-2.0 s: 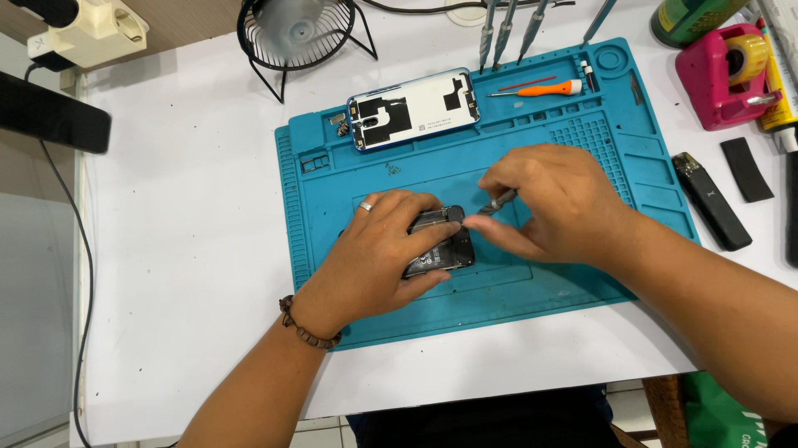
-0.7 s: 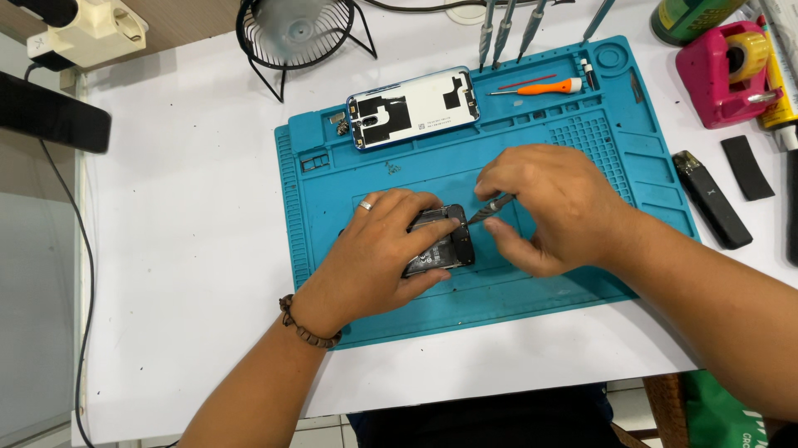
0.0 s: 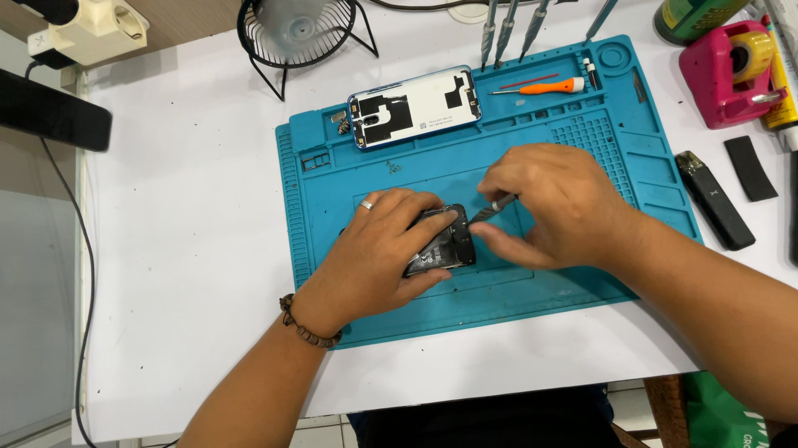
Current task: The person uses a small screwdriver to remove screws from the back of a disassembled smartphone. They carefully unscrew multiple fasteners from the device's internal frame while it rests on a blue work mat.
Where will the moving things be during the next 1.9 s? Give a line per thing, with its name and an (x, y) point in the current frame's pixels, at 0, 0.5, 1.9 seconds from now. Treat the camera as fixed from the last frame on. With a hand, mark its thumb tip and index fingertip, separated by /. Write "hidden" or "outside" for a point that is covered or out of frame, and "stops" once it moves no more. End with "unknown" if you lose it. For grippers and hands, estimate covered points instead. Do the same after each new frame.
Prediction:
right hand: (476, 218)/(478, 191) (483, 209)/(471, 193) (487, 202)/(483, 190)

